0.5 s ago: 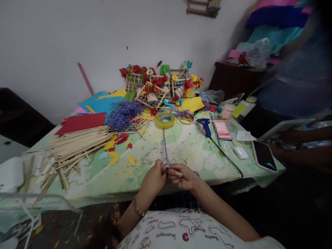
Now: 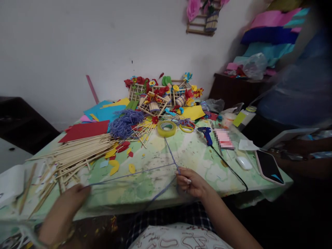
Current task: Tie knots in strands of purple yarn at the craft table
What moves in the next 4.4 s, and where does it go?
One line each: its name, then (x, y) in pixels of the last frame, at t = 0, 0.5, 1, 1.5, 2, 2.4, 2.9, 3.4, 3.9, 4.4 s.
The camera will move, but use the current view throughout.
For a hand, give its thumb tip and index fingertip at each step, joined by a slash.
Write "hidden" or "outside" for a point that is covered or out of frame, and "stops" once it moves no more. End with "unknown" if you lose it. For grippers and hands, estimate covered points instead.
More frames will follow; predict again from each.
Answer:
purple yarn strands: (175, 165) (174, 165) (173, 166) (173, 167) (172, 170) (175, 171) (170, 172) (160, 172) (161, 171) (167, 172)
right hand: (178, 172)/(183, 175) (175, 171)/(181, 174) (174, 173)/(175, 174) (175, 177)/(183, 177) (176, 182)/(184, 179) (177, 182)/(185, 178) (173, 185)/(181, 181) (230, 189)/(236, 195) (163, 175)/(159, 171) (172, 179)/(172, 182)

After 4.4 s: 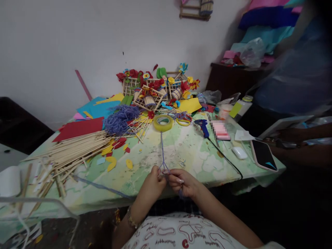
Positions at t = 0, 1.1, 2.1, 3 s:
left hand: (163, 179)/(161, 176) (160, 176)/(164, 175) (162, 177)/(159, 176) (157, 169)/(156, 179)
right hand: (169, 172)/(169, 175) (167, 176)/(175, 172) (170, 179)/(173, 180) (168, 179)/(174, 173)

